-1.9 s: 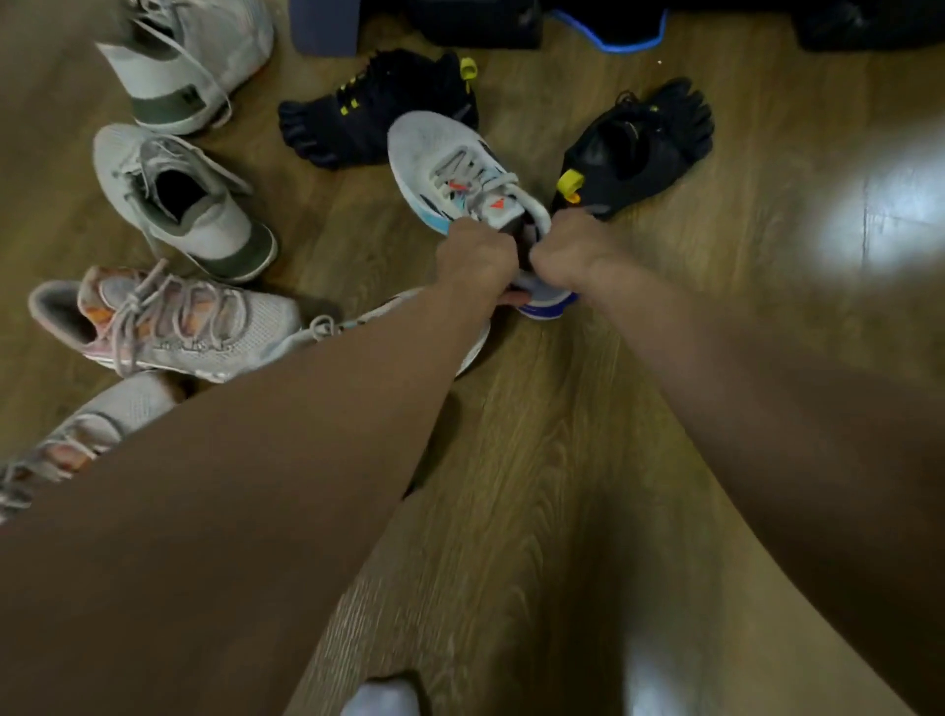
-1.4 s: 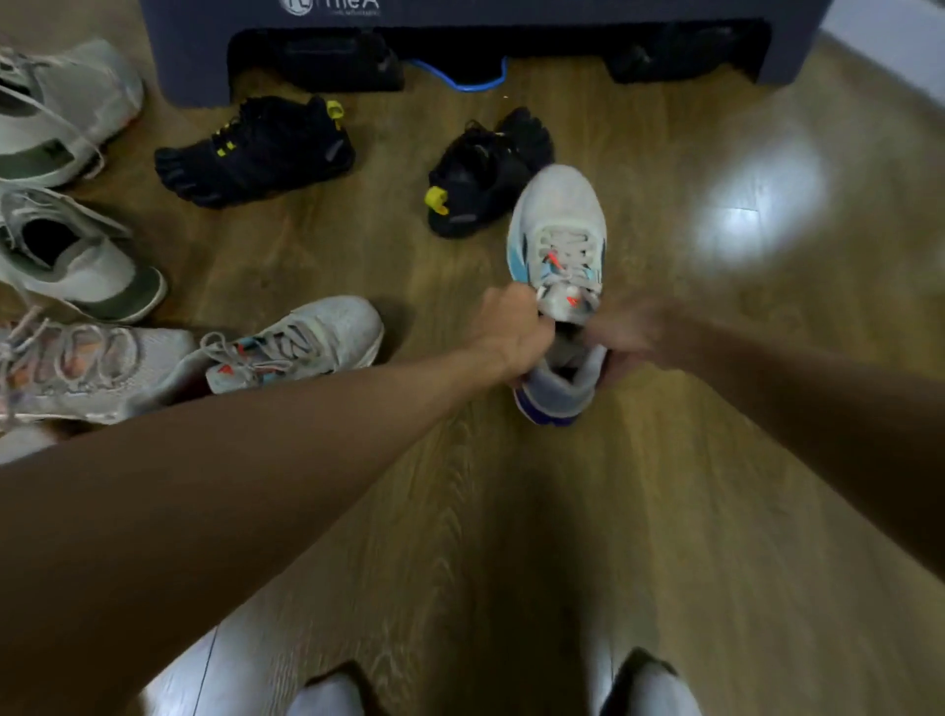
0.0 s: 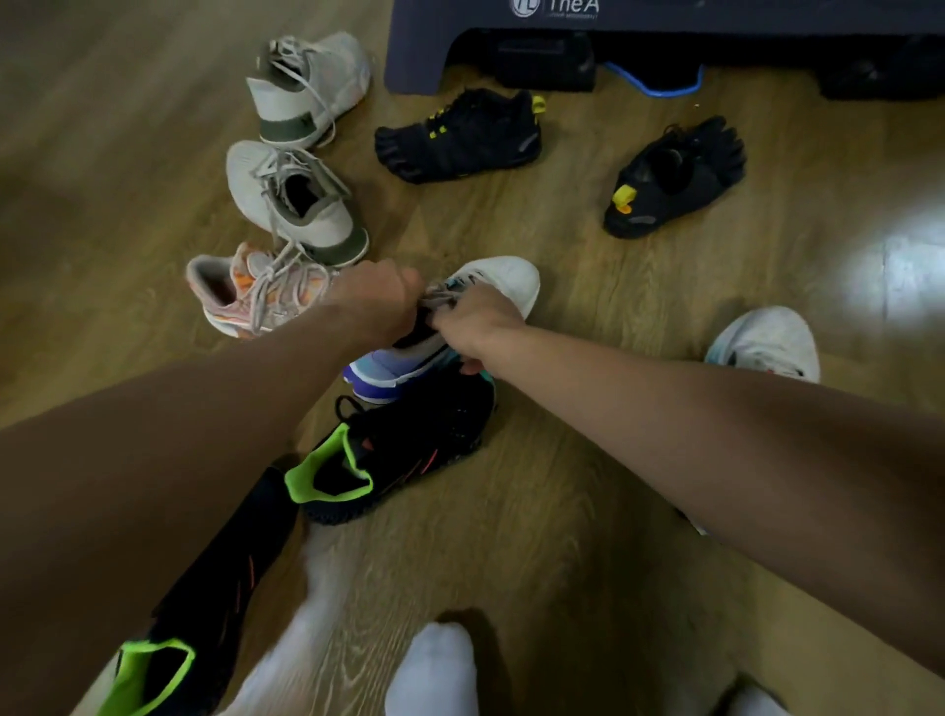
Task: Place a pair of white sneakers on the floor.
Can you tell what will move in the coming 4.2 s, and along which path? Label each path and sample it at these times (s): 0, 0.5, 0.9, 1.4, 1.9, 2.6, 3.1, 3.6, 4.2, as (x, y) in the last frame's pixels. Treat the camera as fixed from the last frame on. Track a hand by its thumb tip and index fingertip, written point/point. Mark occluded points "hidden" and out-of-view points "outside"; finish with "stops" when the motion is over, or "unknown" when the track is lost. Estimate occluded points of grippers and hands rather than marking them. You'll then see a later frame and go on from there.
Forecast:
white sneaker with blue heel: (760, 362) (760, 362) (760, 362) (861, 434) hidden hidden hidden hidden hidden
white sneaker with blue heel: (440, 322) (642, 344) (661, 372) (659, 373) outside hidden hidden hidden hidden
left hand: (410, 299)/(406, 284) (623, 331)/(614, 326) (653, 375)/(639, 341) (648, 379)/(639, 332) (903, 423)/(901, 299) unknown
right hand: (437, 314)/(447, 327) (670, 327)/(669, 330) (698, 376)/(700, 355) (774, 462)/(763, 468) outside unknown

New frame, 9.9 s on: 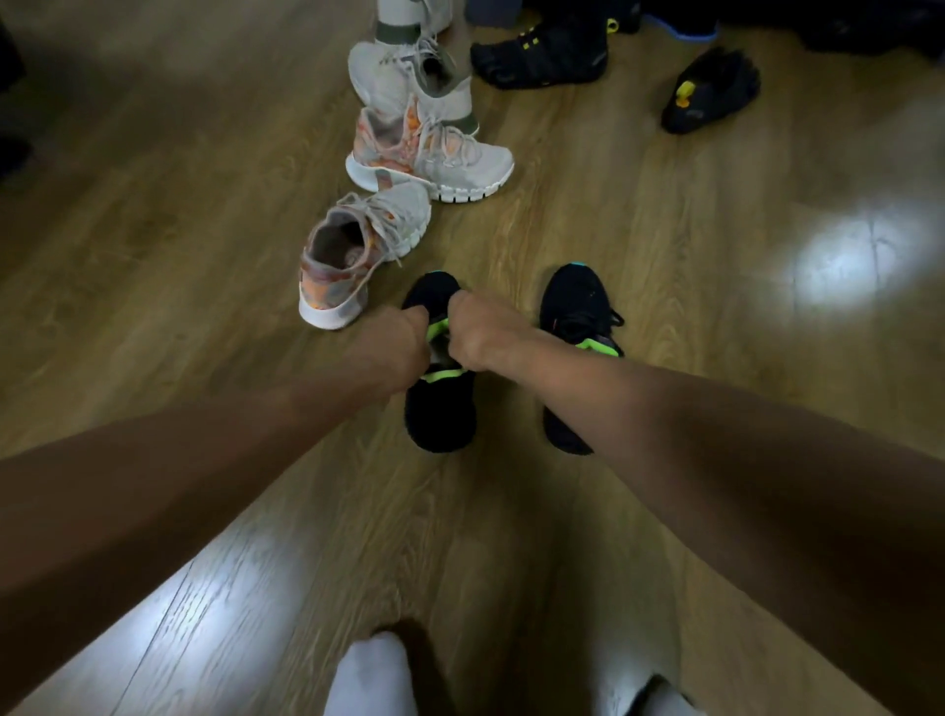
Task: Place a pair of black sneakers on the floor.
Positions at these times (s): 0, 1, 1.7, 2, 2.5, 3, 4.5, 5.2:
black sneaker with neon green collar: (579, 340) (610, 354) outside hidden hidden hidden hidden hidden
black sneaker with neon green collar: (440, 359) (515, 355) (622, 289) hidden hidden hidden hidden hidden
left hand: (419, 346)/(414, 320) (497, 351)/(488, 339) (571, 321)/(565, 204) unknown
right hand: (455, 338)/(456, 329) (605, 369)/(605, 348) (784, 324)/(809, 280) unknown

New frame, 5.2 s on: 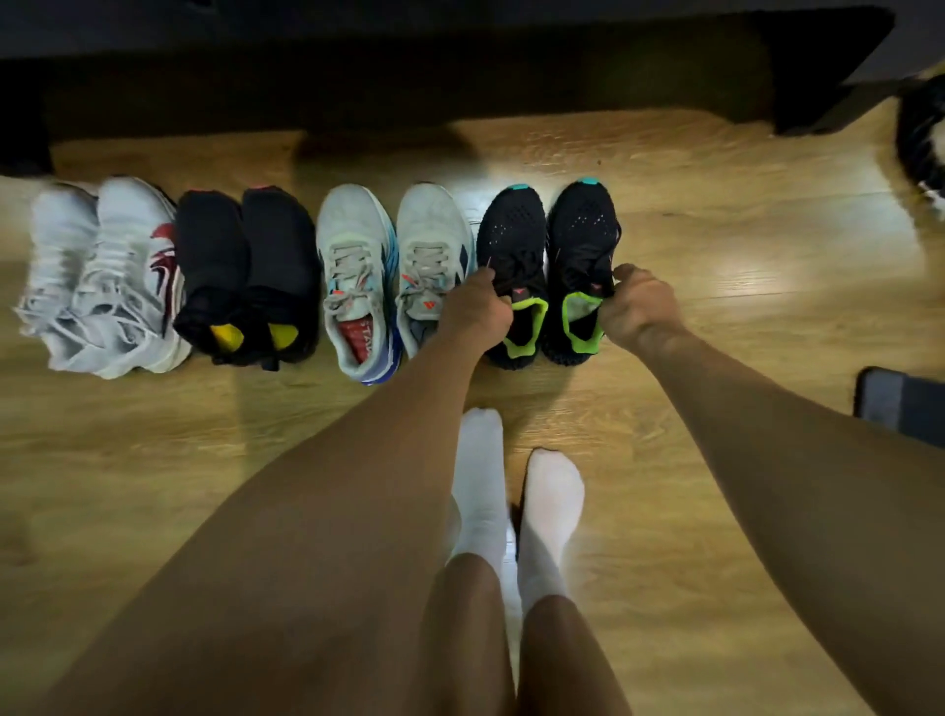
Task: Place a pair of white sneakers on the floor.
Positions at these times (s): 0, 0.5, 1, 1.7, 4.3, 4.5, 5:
black sneaker with neon green collar: (580, 272) (571, 296) stops

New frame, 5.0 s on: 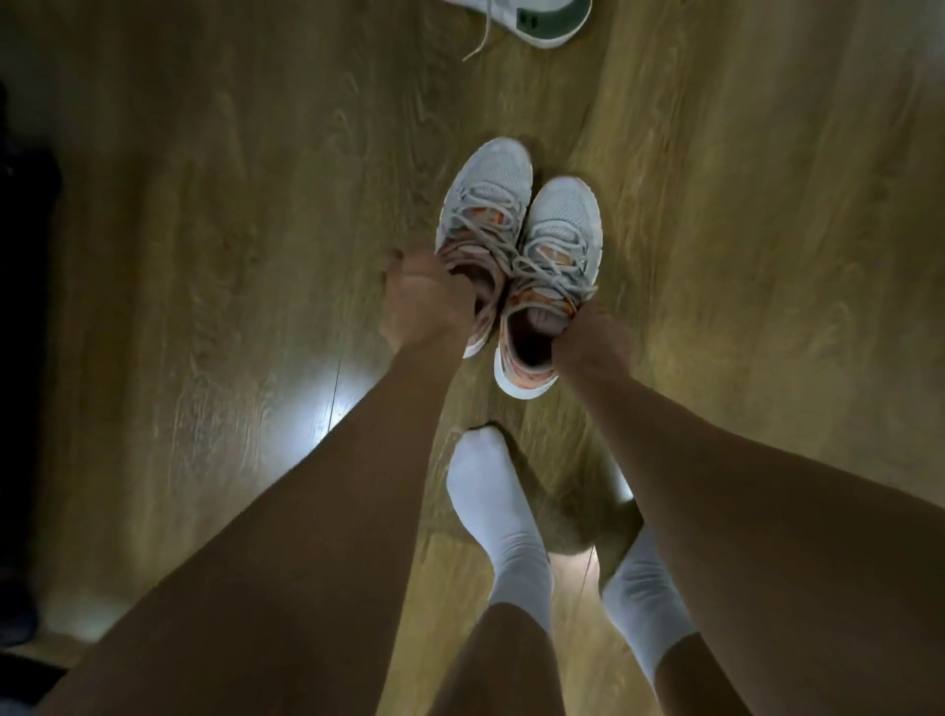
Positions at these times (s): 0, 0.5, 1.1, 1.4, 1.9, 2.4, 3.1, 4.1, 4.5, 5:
white and peach sneaker: (549, 285) (584, 290) hidden hidden hidden hidden hidden outside outside outside
white and peach sneaker: (481, 241) (494, 267) hidden hidden hidden hidden hidden outside outside outside
left hand: (445, 273)/(424, 249) (465, 303)/(445, 284) unknown
right hand: (575, 327)/(582, 321) (630, 309)/(629, 307) unknown

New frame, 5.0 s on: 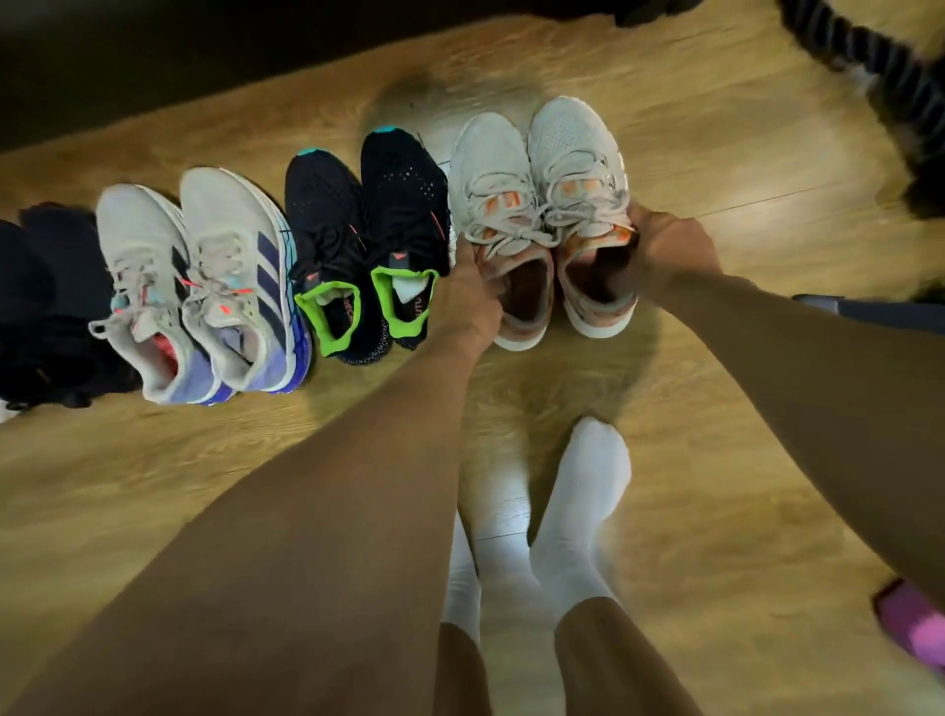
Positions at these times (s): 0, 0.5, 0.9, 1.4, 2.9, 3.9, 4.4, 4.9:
left hand: (492, 286)/(470, 224) outside unknown
right hand: (616, 266)/(624, 198) (604, 117)/outside unknown

